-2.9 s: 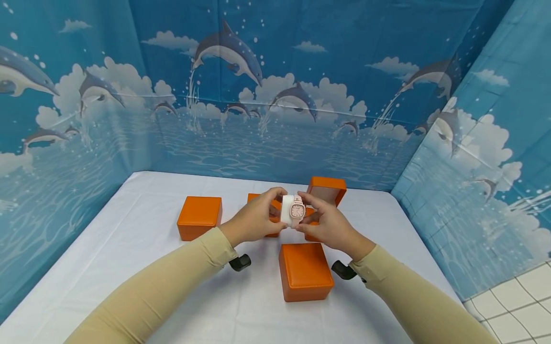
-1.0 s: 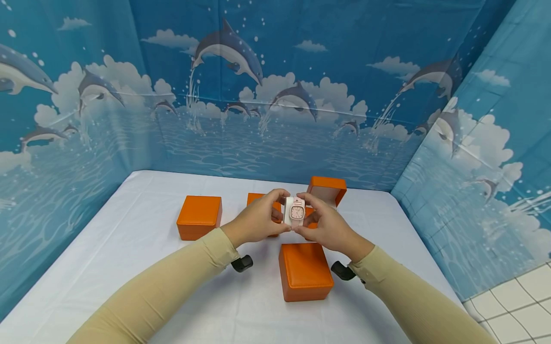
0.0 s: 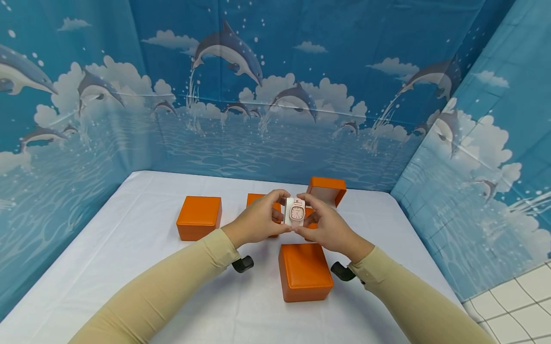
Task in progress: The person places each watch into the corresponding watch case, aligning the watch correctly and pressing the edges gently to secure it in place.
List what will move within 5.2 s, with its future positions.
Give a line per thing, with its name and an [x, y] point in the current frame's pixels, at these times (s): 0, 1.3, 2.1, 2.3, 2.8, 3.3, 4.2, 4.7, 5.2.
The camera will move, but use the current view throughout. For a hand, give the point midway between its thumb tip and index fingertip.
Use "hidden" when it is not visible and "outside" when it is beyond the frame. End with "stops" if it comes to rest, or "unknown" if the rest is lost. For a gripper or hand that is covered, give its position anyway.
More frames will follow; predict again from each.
pink watch on white cushion: [296, 212] [298, 212] [300, 211] [301, 211] [302, 211] [305, 206] [326, 206] [325, 210] [322, 223]
left hand: [299, 212] [302, 212] [305, 211] [306, 211] [306, 210] [311, 204] [331, 207] [330, 211] [324, 217]
right hand: [303, 212] [304, 211] [307, 209] [308, 209] [308, 208] [319, 206] [337, 206] [337, 210] [335, 216]

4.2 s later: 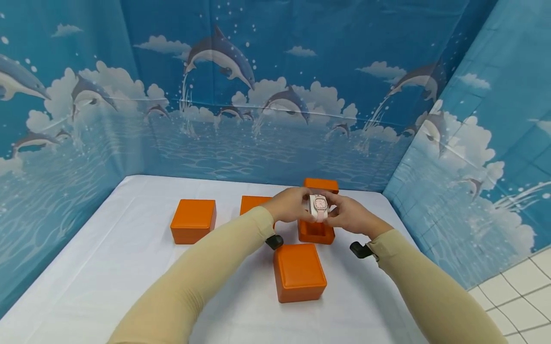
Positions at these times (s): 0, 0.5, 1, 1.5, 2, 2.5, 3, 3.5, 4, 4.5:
pink watch on white cushion: [319, 206] [318, 210] [316, 224] stops
left hand: [323, 207] [323, 211] [317, 218] [319, 221] [322, 222] [322, 225] [322, 226] [320, 225] [319, 230] [319, 230]
right hand: [329, 206] [330, 210] [328, 216] [326, 221] [327, 220] [325, 220] [326, 220] [327, 227] stops

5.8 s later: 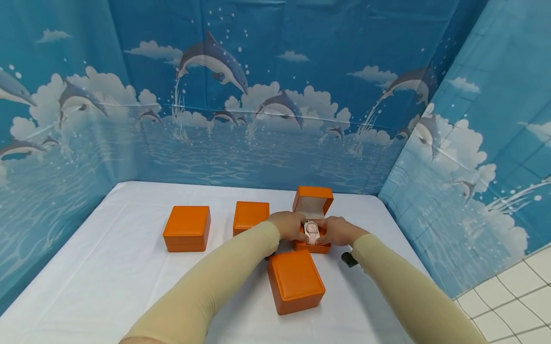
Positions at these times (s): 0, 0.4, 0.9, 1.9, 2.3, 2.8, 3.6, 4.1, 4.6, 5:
left hand: [314, 234] [314, 234] [315, 233] [312, 231] [308, 204] [312, 189] [311, 193] [312, 196] [313, 201] [314, 203]
right hand: [321, 233] [321, 233] [320, 233] [322, 230] [334, 218] [336, 187] [335, 193] [334, 195] [334, 200] [334, 206]

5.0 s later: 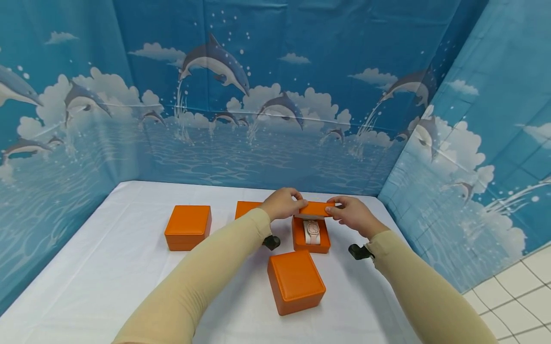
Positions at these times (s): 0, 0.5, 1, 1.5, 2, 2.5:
left hand: [314, 204] [314, 209] [313, 211] [312, 214] [311, 219] [310, 225]
right hand: [334, 206] [335, 206] [334, 209] [334, 214] [334, 221] [332, 229]

